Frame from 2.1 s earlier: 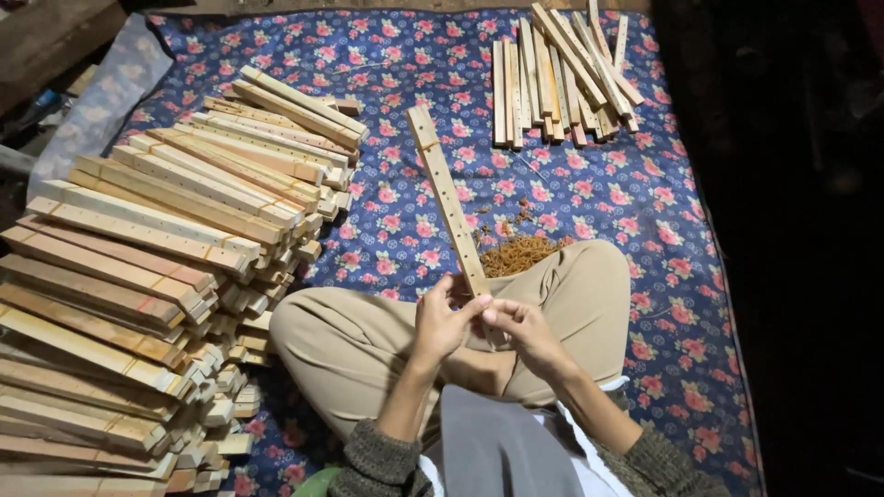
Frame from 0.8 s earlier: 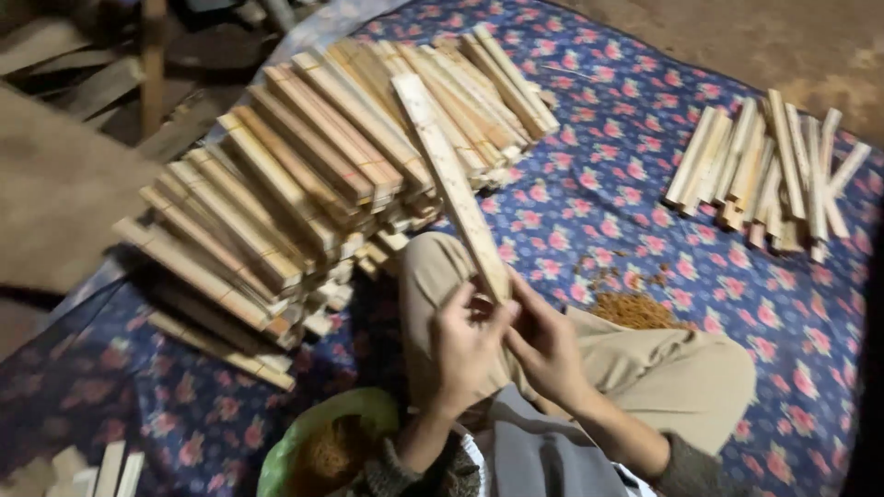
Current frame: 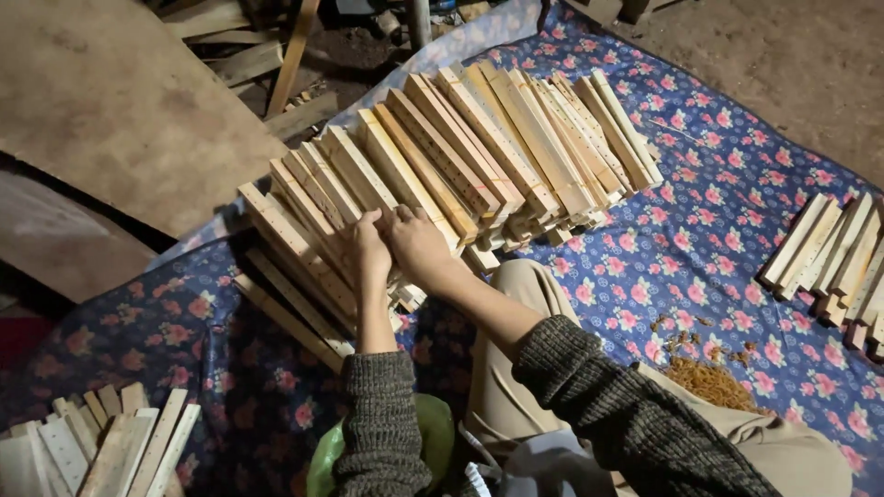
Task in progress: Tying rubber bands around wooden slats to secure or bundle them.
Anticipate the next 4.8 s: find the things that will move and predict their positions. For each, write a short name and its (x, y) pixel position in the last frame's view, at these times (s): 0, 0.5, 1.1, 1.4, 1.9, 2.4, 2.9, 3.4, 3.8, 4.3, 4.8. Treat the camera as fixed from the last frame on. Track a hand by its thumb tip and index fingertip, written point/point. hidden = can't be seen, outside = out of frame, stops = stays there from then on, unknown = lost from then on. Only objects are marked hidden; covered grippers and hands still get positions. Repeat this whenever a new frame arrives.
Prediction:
bundle of wooden slats: (808, 246) (808, 246) (808, 246) (810, 280) (708, 306) (681, 325) (589, 380) (574, 383) (576, 394) stops
left hand: (379, 219)/(379, 211) (560, 339)/(568, 277) (721, 344)/(711, 334) (736, 314)/(729, 312) (703, 319)/(697, 318) (656, 361)/(657, 340) (534, 404)/(547, 382) (601, 396)/(608, 363) (595, 401)/(608, 374) (590, 403)/(603, 378) (597, 407)/(603, 377)
right hand: (401, 234)/(395, 222) (552, 347)/(544, 303) (753, 307)/(764, 308) (767, 324)/(760, 325) (771, 307)/(786, 314) (687, 375)/(686, 370) (654, 367)/(681, 347) (655, 378)/(671, 352) (657, 381)/(673, 357) (664, 384)/(675, 361) (665, 386)/(675, 364)

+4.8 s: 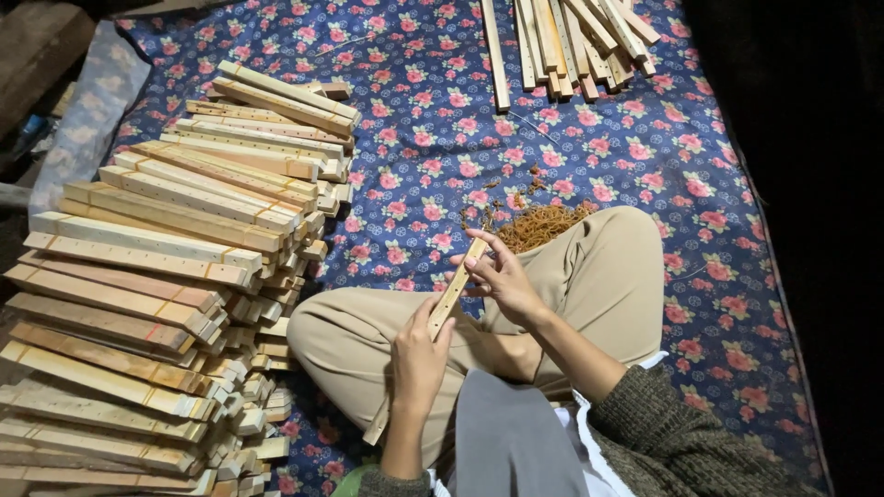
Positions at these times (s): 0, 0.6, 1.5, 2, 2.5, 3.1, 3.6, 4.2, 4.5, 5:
bundle of wooden slats: (428, 335) (420, 345) (438, 334) (434, 330) (413, 346) (415, 331) (383, 323) (423, 222) (450, 231) (453, 243)
rubber band: hidden hidden (515, 262) (498, 270) (532, 252) (445, 264) (498, 302) (499, 293) (491, 328) (479, 360)
left hand: (447, 324)/(433, 297) (471, 296)/(467, 304) (484, 287)/(485, 286) (476, 280)/(480, 277) (476, 301)/(468, 294) (445, 277)/(442, 272) (487, 320)/(467, 307) (464, 240)/(445, 219) (489, 262)/(474, 239) (472, 272)/(465, 249)
right hand: (470, 260)/(468, 231) (517, 204)/(515, 199) (511, 257)/(511, 238) (490, 275)/(491, 270) (528, 266)/(521, 230) (575, 301)/(578, 326) (512, 305)/(508, 277) (498, 302)/(487, 293) (487, 328)/(483, 328) (488, 361)/(471, 347)

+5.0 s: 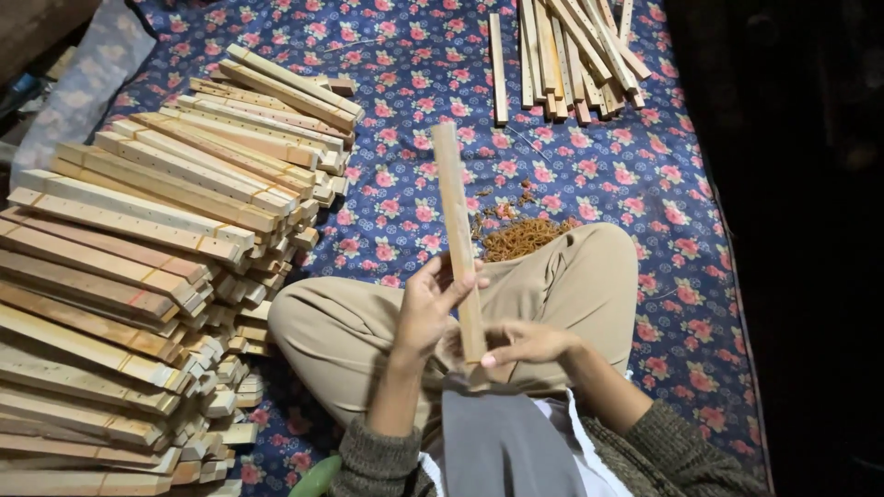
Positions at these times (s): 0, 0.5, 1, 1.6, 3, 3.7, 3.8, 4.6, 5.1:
bundle of wooden slats: (459, 246) (418, 331) (415, 333) (433, 355) (413, 335) (391, 312) (402, 300) (431, 192) (473, 204)
rubber band: (472, 362) (414, 388) (358, 413) hidden hidden (291, 321) (302, 303) (369, 125) (445, 115)
rubber band: hidden hidden (479, 269) (506, 301) (467, 281) (503, 301) (506, 296) (504, 274) (505, 302)
left hand: (474, 275)/(468, 254) (421, 346)/(410, 315) (451, 288)/(454, 294) (481, 308)/(487, 310) (451, 287)/(438, 271) (488, 318)/(488, 291) (495, 317)/(498, 287) (507, 271)/(481, 242) (497, 289)/(491, 258)
right hand: (480, 365)/(463, 351) (483, 253)/(476, 233) (476, 272)/(476, 268) (488, 306)/(494, 296) (546, 335)/(549, 312) (524, 313)/(517, 273) (515, 302)/(502, 281) (504, 285)/(494, 276) (502, 315)/(496, 312)

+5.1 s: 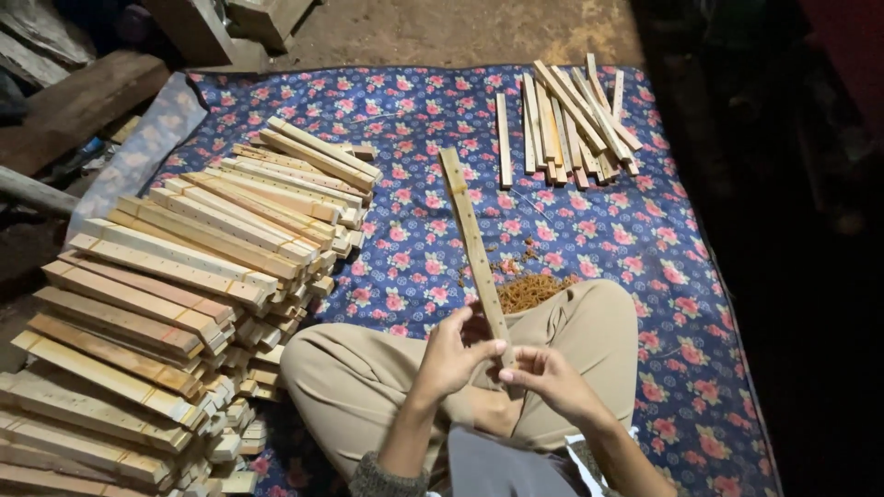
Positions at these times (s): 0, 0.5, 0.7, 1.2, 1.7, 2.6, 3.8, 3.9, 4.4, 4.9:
bundle of wooden slats: (479, 269) (492, 294) (509, 308) (512, 311) (516, 320) (430, 317) (55, 441) (66, 414) hidden hidden
rubber band: (457, 191) (490, 207) (519, 223) (525, 227) (526, 230) (383, 233) hidden hidden hidden hidden
rubber band: (507, 363) (495, 390) (497, 408) (499, 413) (505, 425) hidden hidden hidden hidden hidden
left hand: (499, 350)/(494, 320) (493, 365)/(484, 320) (499, 385)/(493, 336) (502, 388)/(500, 343) (506, 398)/(507, 350) (461, 370)/(444, 338) (110, 436)/(116, 422) (116, 415)/(112, 404) (472, 312)/(455, 289) (487, 221)/(476, 222)
right hand: (504, 377)/(498, 373) (535, 293)/(520, 272) (543, 210)/(507, 202) (528, 222)/(509, 211) (532, 219)/(504, 227) (468, 359)/(454, 332) (91, 443)/(107, 443) (127, 434)/(127, 430) (474, 300)/(476, 300) (493, 215)/(505, 210)

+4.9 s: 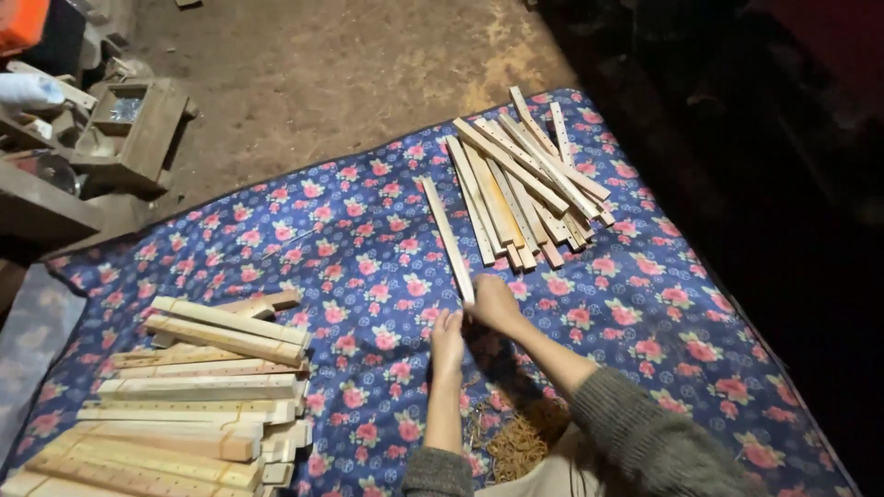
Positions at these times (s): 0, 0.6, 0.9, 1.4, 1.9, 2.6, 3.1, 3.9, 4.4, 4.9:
bundle of wooden slats: (447, 242) (468, 283) (468, 299) outside outside outside outside outside outside outside
rubber band: hidden hidden hidden hidden hidden hidden hidden (537, 494) outside outside
left hand: (459, 313)/(446, 311) (474, 291)/(476, 292) (487, 310)/(488, 307) outside outside outside outside outside outside outside
right hand: (463, 305)/(474, 293) (492, 247)/(507, 236) (490, 383)/(500, 363) (464, 460)/(456, 404) outside/(459, 464) outside/(463, 473) (491, 380)/(493, 372) outside/(521, 458) outside outside/(514, 496)

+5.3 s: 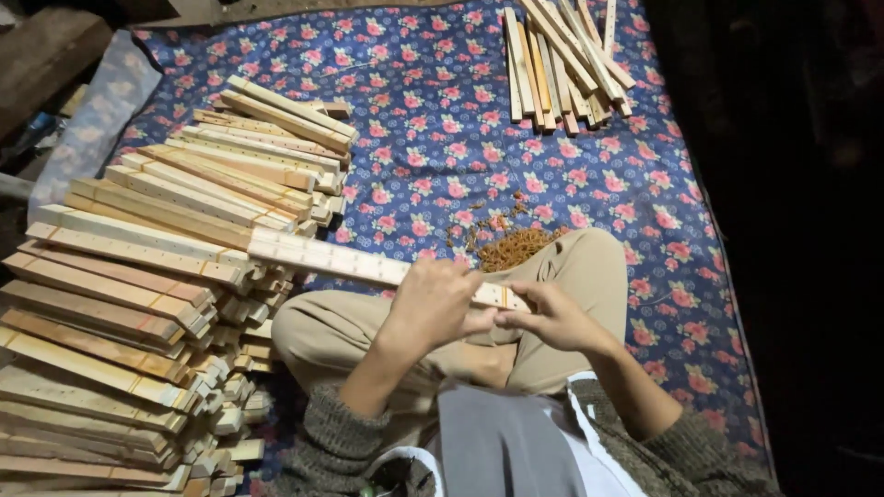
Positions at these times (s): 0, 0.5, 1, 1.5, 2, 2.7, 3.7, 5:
bundle of wooden slats: (392, 273) (460, 232) (472, 231) (455, 293) (433, 334) (436, 341) (421, 350) (424, 326)
rubber band: (506, 297) (506, 315) (494, 327) (433, 361) (373, 393) (368, 385) (350, 408) hidden
rubber band: hidden hidden hidden hidden hidden hidden (519, 275) (454, 275)
left hand: (499, 306)/(470, 285) (488, 256)/(474, 242) (495, 255)/(482, 238) (463, 320)/(450, 285) (477, 305)/(455, 288) (494, 301)/(485, 311) (480, 303)/(475, 311) (443, 274)/(447, 274)
right hand: (499, 323)/(489, 296) (500, 299)/(484, 307) (504, 313)/(472, 320) (533, 230)/(529, 200) (498, 260)/(498, 244) (522, 244)/(528, 239) (524, 270)/(522, 255) (551, 335)/(554, 352)

